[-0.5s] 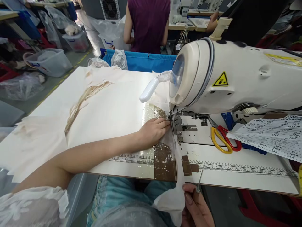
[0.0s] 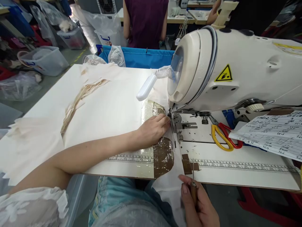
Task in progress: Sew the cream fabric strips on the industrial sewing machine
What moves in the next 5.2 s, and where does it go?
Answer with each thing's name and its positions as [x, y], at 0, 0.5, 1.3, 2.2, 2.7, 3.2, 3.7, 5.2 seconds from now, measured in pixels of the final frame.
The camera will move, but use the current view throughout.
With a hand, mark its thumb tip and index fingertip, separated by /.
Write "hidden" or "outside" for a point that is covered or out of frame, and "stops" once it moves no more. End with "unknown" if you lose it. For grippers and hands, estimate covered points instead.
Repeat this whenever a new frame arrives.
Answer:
sheer cream fabric piece: [176, 164] [174, 160] [170, 153] [162, 148] [167, 146] [167, 140] [165, 139] [167, 146]
wooden-handled awl: hidden [191, 169] [186, 152] [177, 150] [179, 145] [178, 136] [177, 136] [180, 144]
left hand: [163, 127]/[169, 125] [163, 125]/[169, 125] [164, 129]/[170, 127] [167, 127]/[166, 125] [167, 119]/[166, 121] [169, 118]/[167, 121] [168, 118]/[167, 121] [163, 122]/[170, 126]

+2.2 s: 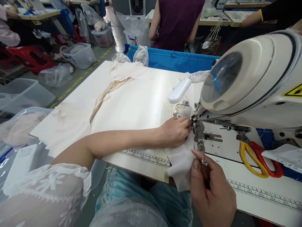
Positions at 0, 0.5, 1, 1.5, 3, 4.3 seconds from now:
sheer cream fabric piece: [182, 154] [187, 154] [187, 147] [186, 146] [187, 154] [190, 162]
wooden-handled awl: [204, 161] [203, 156] [202, 146] [200, 145] [204, 155] [203, 167]
left hand: [189, 134]/[186, 131] [190, 125]/[187, 127] [192, 124]/[190, 127] [191, 124]/[189, 127] [186, 128]/[193, 133] [187, 142]/[194, 131]
right hand: [194, 162]/[190, 152] [203, 163]/[201, 153] [208, 152]/[202, 145] [205, 151]/[200, 143] [208, 164]/[205, 153] [207, 178]/[201, 167]

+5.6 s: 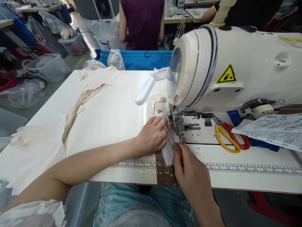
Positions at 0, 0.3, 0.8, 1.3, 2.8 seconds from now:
sheer cream fabric piece: [168, 144] [166, 143] [170, 138] [163, 122] [158, 112]
wooden-handled awl: [175, 144] [175, 148] [188, 157] [198, 159] [172, 148]
left hand: [166, 136]/[170, 127] [165, 132]/[167, 128] [170, 142]/[171, 131] [171, 145]/[172, 134] [168, 137]/[168, 131]
right hand: [179, 152]/[175, 146] [177, 155]/[173, 151] [186, 164]/[183, 157] [195, 165]/[192, 160] [170, 149]/[168, 143]

